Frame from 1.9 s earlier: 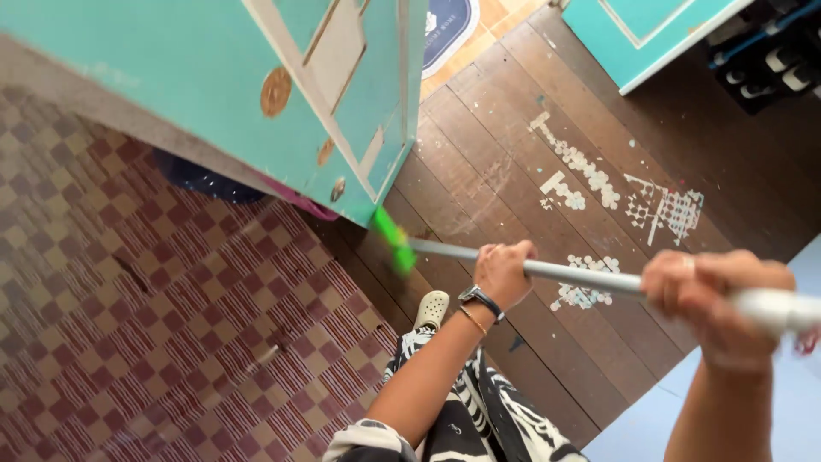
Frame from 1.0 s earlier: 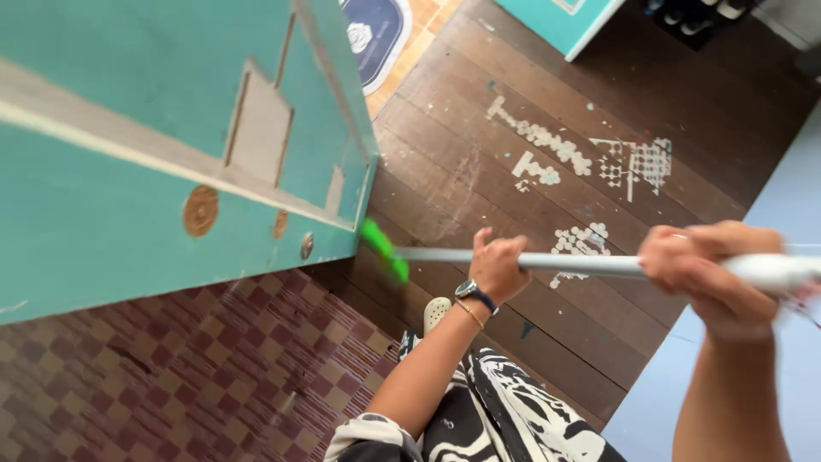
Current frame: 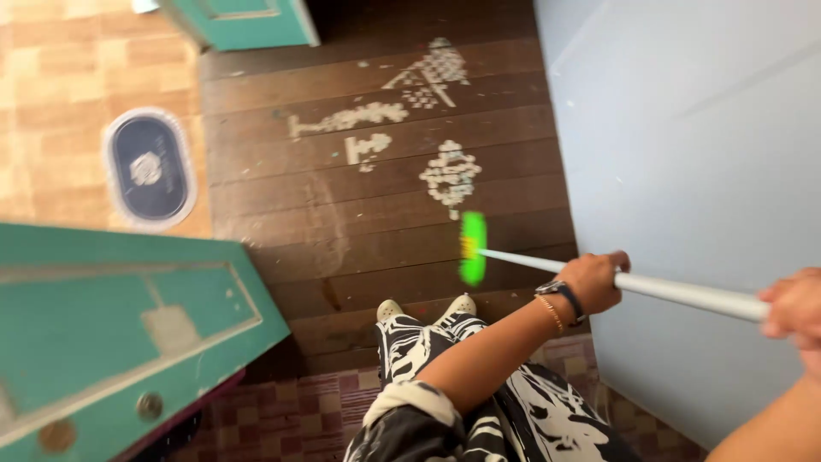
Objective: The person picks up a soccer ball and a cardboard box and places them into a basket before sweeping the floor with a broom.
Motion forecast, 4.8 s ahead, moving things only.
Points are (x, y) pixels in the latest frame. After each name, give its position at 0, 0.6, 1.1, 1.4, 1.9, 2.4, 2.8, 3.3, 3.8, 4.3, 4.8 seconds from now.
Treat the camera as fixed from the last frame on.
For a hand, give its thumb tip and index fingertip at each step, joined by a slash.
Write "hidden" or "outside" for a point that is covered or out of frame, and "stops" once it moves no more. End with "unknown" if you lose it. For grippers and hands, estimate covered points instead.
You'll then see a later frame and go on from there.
broom with green head and white handle: (557, 267) (479, 243) (647, 262) (581, 225) (614, 188) (523, 184) (601, 146) (546, 147) (628, 129) (512, 138) (635, 76)
left hand: (606, 282)/(616, 272) (505, 267)/(513, 256) (664, 301)/(679, 292) (593, 266)/(603, 257) (645, 230)/(652, 221) (547, 224)/(551, 215) (637, 194)/(645, 185) (576, 196)/(581, 187) (657, 181)/(672, 171) (543, 176)/(546, 169) (659, 132)/(669, 121)
right hand: (773, 321)/(768, 330) (612, 288)/(613, 309) (816, 334)/(802, 341) (704, 280)/(702, 306) (818, 264)/(776, 264) (684, 203)/(682, 217) outside (707, 152)/(705, 179) (805, 158)/(806, 174) (673, 131)/(679, 154) (786, 76)/(781, 83)

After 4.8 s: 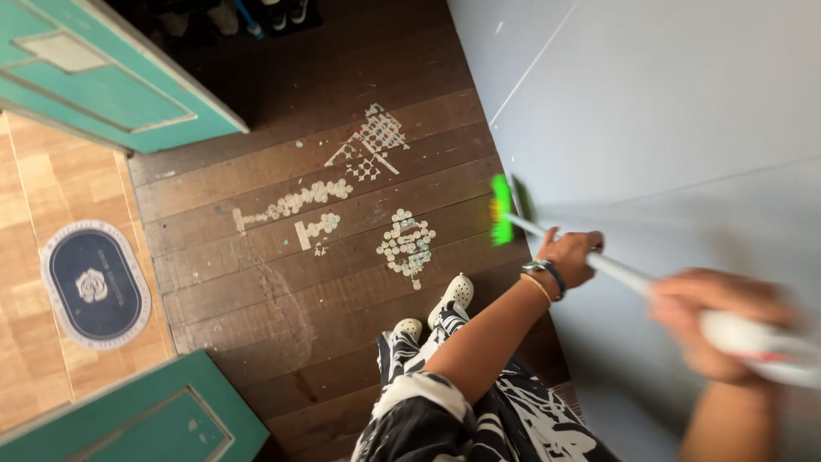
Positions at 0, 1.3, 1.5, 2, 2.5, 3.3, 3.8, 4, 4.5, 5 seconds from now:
broom with green head and white handle: (545, 235) (499, 226) (457, 236) (561, 197) (458, 229) (421, 188) (516, 113) (480, 131) (477, 145) (487, 128)
left hand: (584, 267)/(592, 254) (537, 242)/(541, 232) (499, 245)/(498, 240) (593, 231)/(597, 214) (499, 237)/(500, 233) (467, 205)/(465, 190) (558, 154)/(567, 143) (527, 169)/(534, 158) (520, 163)/(529, 162) (525, 169)/(531, 161)
right hand: (676, 299)/(673, 306) (642, 221)/(650, 241) (605, 220)/(615, 237) (657, 224)/(670, 231) (625, 206)/(627, 220) (553, 154)/(560, 173) (634, 97)/(630, 110) (585, 104)/(592, 122) (693, 97)/(675, 116) (609, 98)/(610, 122)

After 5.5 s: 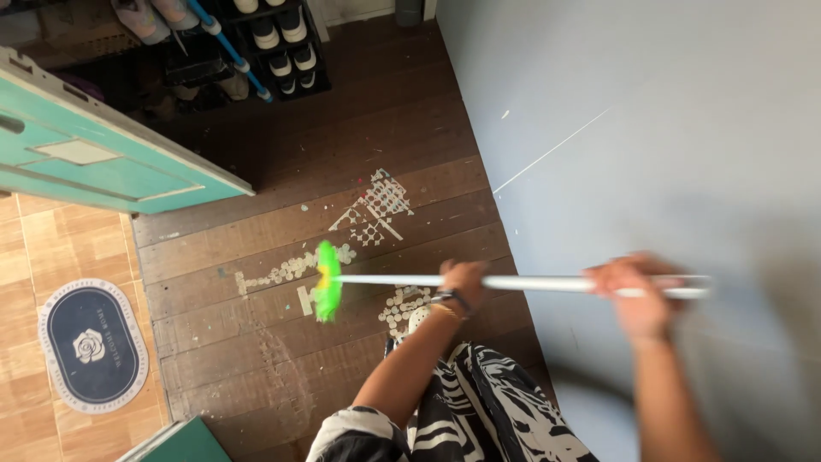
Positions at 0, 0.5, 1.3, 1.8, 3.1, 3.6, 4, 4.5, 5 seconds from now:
broom with green head and white handle: (440, 281) (525, 217) (422, 233) (533, 177) (528, 163) (446, 195) (423, 181) (497, 114) (387, 150)
left hand: (486, 288)/(489, 279) (560, 236)/(567, 224) (460, 240)/(454, 231) (571, 192)/(578, 182) (567, 171)/(571, 157) (479, 202)/(479, 187) (469, 184)/(460, 169) (535, 139)/(538, 130) (430, 166)/(429, 163)
right hand: (632, 275)/(620, 294) (619, 227)/(624, 257) (542, 193)/(550, 215) (683, 126)/(673, 152) (718, 83)/(713, 107) (558, 139)/(565, 162) (573, 104)/(574, 124) (577, 55)/(584, 84) (474, 81)/(481, 106)

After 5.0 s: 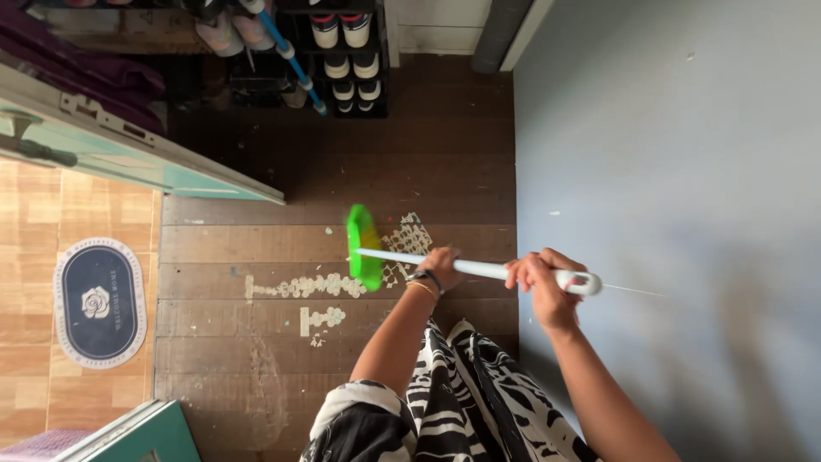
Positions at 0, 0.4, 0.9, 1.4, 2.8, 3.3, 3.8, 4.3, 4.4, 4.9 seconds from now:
broom with green head and white handle: (425, 261) (499, 250) (473, 246) (420, 242) (560, 136) (457, 163) (505, 33) (445, 23) (452, 24) outside
left hand: (464, 269)/(463, 263) (542, 263)/(544, 260) (510, 266)/(516, 259) (466, 253)/(466, 247) (599, 162)/(605, 154) (488, 176)/(489, 167) (553, 60)/(550, 55) (489, 61)/(485, 59) (498, 59)/(495, 51) (506, 23)/(504, 23)
right hand: (535, 258)/(534, 286) (723, 261)/(711, 282) (588, 260)/(584, 289) (577, 233)/(574, 253) (702, 95)/(692, 120) (578, 105)/(582, 133) outside outside outside outside

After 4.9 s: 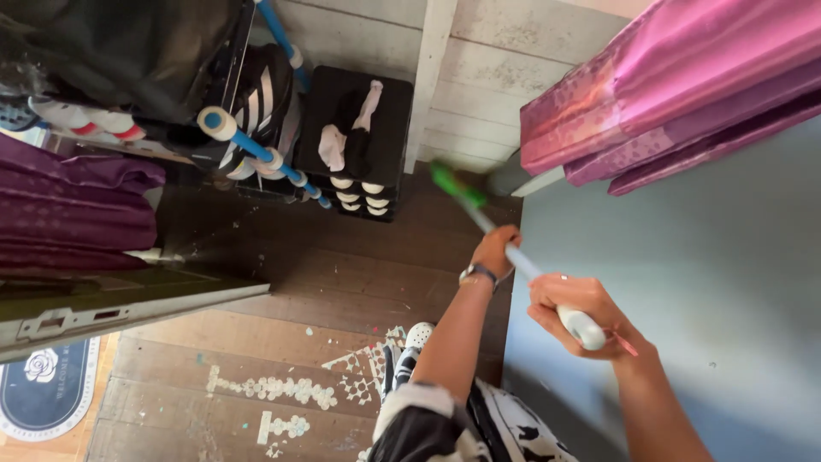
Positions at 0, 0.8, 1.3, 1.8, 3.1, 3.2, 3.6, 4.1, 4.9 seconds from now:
broom with green head and white handle: (491, 231) (549, 256) (568, 283) (502, 323) (508, 349) (523, 338) (421, 342) (248, 296) (189, 284)
left hand: (522, 242)/(520, 240) (571, 277)/(566, 276) (614, 302)/(609, 307) (536, 327)/(539, 320) (549, 331)/(551, 318) (564, 320)/(565, 306) (468, 315)/(466, 306) (316, 258)/(311, 251) (271, 238)/(262, 232)
right hand: (539, 309)/(551, 308) (594, 347)/(607, 353) (775, 408)/(778, 416) (649, 358)/(645, 381) (735, 374)/(742, 393) (736, 394)/(740, 416) (519, 366)/(530, 389) (373, 302)/(391, 309) (209, 273)/(234, 261)

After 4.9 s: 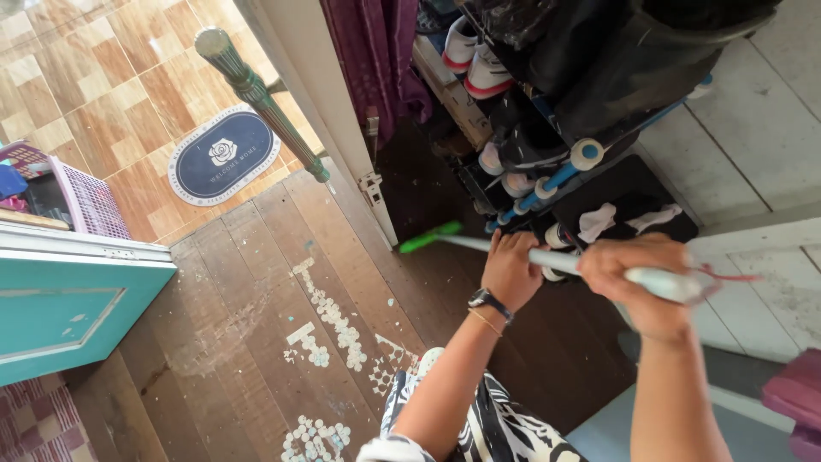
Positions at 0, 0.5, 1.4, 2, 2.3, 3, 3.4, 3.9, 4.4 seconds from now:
broom with green head and white handle: (490, 246) (455, 200) (471, 205) (519, 273) (484, 313) (491, 344) (542, 356) (499, 342) (554, 394)
left hand: (538, 257)/(539, 249) (488, 224)/(475, 204) (495, 220)/(493, 208) (572, 271)/(574, 268) (537, 306)/(527, 314) (540, 350)/(533, 352) (599, 373)/(589, 372) (551, 359)/(553, 351) (605, 390)/(602, 392)
right hand: (603, 289)/(611, 292) (488, 246)/(500, 248) (523, 241)/(526, 242) (703, 307)/(699, 323) (587, 342)/(579, 363) (574, 425)/(584, 446) outside (687, 432)/(679, 461) (680, 460)/outside

